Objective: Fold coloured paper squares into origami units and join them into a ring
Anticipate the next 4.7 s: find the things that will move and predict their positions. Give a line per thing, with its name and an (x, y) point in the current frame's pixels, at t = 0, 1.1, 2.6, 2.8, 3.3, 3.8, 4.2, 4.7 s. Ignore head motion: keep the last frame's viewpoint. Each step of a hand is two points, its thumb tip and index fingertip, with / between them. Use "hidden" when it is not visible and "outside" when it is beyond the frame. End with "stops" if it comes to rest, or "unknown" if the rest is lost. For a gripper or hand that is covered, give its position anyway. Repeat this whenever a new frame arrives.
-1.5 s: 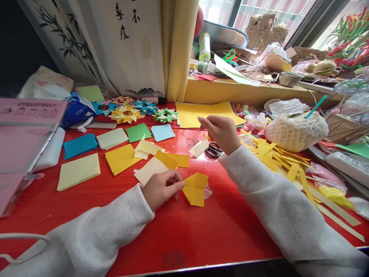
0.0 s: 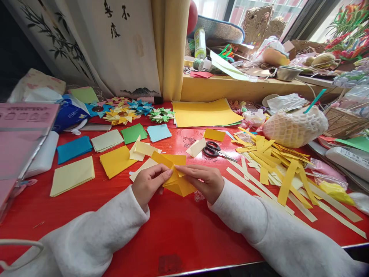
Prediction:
golden yellow origami paper: (180, 182) (180, 186) (183, 165) (183, 167) (179, 173) (179, 178) (181, 179) (181, 181)
left hand: (172, 171)/(171, 179) (175, 176)/(173, 184) (172, 168)/(169, 172) (176, 174)/(171, 177) (172, 170)/(168, 169) (171, 171)/(174, 164) (171, 172)/(177, 167) (174, 174)/(173, 171)
right hand: (186, 176)/(174, 168) (182, 176)/(177, 172) (183, 172)/(181, 172) (182, 175)/(180, 176) (182, 173)/(180, 176) (187, 169)/(183, 165) (188, 168)/(182, 166) (187, 169)/(181, 168)

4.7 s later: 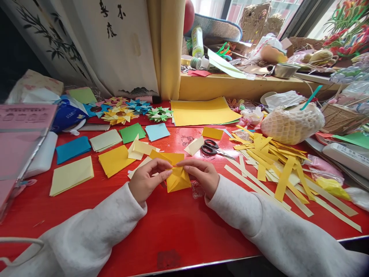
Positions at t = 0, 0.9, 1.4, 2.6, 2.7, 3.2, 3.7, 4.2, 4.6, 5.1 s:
golden yellow origami paper: (178, 178) (179, 180) (180, 181) (176, 172) (177, 172) (178, 172) (176, 173) (172, 171) (169, 184) (172, 182)
left hand: (171, 171)/(170, 169) (172, 170)/(172, 174) (172, 171)/(170, 178) (170, 168)/(170, 165) (172, 170)/(172, 166) (172, 173)/(169, 167) (171, 171)/(171, 167) (166, 166)/(171, 160) (172, 175)/(179, 168) (172, 176)/(169, 181)
right hand: (184, 166)/(178, 165) (182, 169)/(181, 167) (181, 170)/(180, 165) (182, 166)/(173, 167) (183, 166)/(176, 168) (181, 168)/(178, 171) (183, 170)/(179, 167) (180, 174)/(173, 171) (175, 182)/(175, 176) (178, 176)/(174, 174)

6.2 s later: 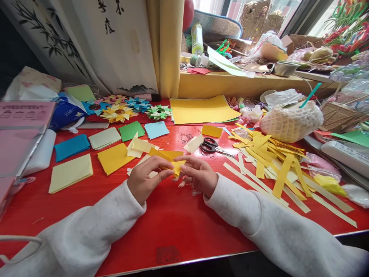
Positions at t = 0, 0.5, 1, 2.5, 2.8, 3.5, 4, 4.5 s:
right hand: (181, 166)/(177, 161) (179, 171)/(176, 161) (180, 169)/(178, 162) (180, 171)/(180, 168) (181, 169)/(181, 168) (179, 167)/(177, 167) (181, 166)/(176, 165) (178, 172)/(180, 171)

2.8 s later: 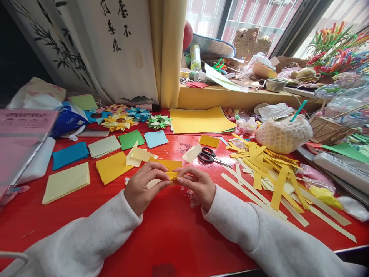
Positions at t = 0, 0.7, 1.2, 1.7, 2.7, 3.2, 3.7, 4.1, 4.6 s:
golden yellow origami paper: (172, 176) (172, 178) (175, 178) (174, 180) (174, 183) (175, 183) (174, 185) (173, 181) (171, 185)
right hand: (180, 179)/(180, 178) (178, 177)/(176, 177) (181, 176)/(175, 175) (177, 182)/(179, 182) (178, 177)/(178, 179) (178, 177)/(178, 174) (176, 180)/(176, 183) (176, 181)/(175, 184) (172, 188)/(170, 190)

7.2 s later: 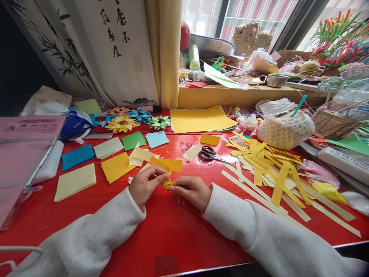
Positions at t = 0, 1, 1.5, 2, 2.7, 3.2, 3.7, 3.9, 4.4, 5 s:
golden yellow origami paper: (167, 184) (170, 177) (171, 185) (170, 182) (172, 151) stops
pale yellow folded paper: (135, 157) (135, 157) (135, 157) (135, 157) (135, 157) (134, 154) (174, 172) (179, 177) (169, 189) (172, 192)
left hand: (169, 174)/(168, 176) (171, 179)/(164, 189) (171, 183)/(165, 184) (168, 176)/(167, 182) (140, 151)/(137, 142) (131, 150)/(124, 133) (160, 177)/(165, 170) (165, 180)/(167, 174) (163, 176)/(166, 172) (163, 187)/(173, 185)
right hand: (171, 187)/(170, 192) (174, 180)/(175, 191) (174, 183)/(174, 196) (171, 187)/(168, 195) (180, 155)/(175, 163) (177, 170)/(173, 183) (169, 189)/(168, 166) (179, 174)/(170, 168) (178, 171)/(172, 172) (176, 173)/(173, 178)

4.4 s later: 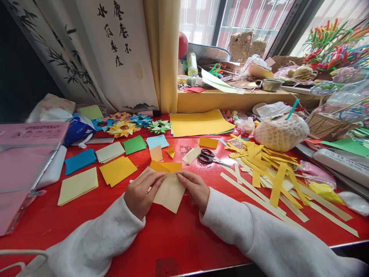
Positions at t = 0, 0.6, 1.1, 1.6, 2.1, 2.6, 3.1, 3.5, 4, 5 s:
pale yellow folded paper: (170, 192) (172, 195) (173, 196) (174, 196) (176, 199) (177, 201) (175, 186) (175, 187) (175, 188) (173, 194)
left hand: (163, 179)/(166, 175) (163, 189)/(173, 188) (163, 197)/(174, 195) (163, 198)/(175, 194) (163, 179)/(165, 181) (172, 189)/(168, 198) (169, 182)/(170, 185) (171, 187)/(168, 189) (171, 186)/(167, 189) (168, 181)/(166, 188)
right hand: (177, 174)/(171, 175) (176, 176)/(173, 181) (174, 178)/(172, 182) (175, 178)/(174, 183) (175, 179)/(173, 184) (175, 182)/(170, 187) (174, 182)/(172, 183) (173, 183)/(172, 184) (173, 184)/(171, 183) (170, 191)/(169, 189)

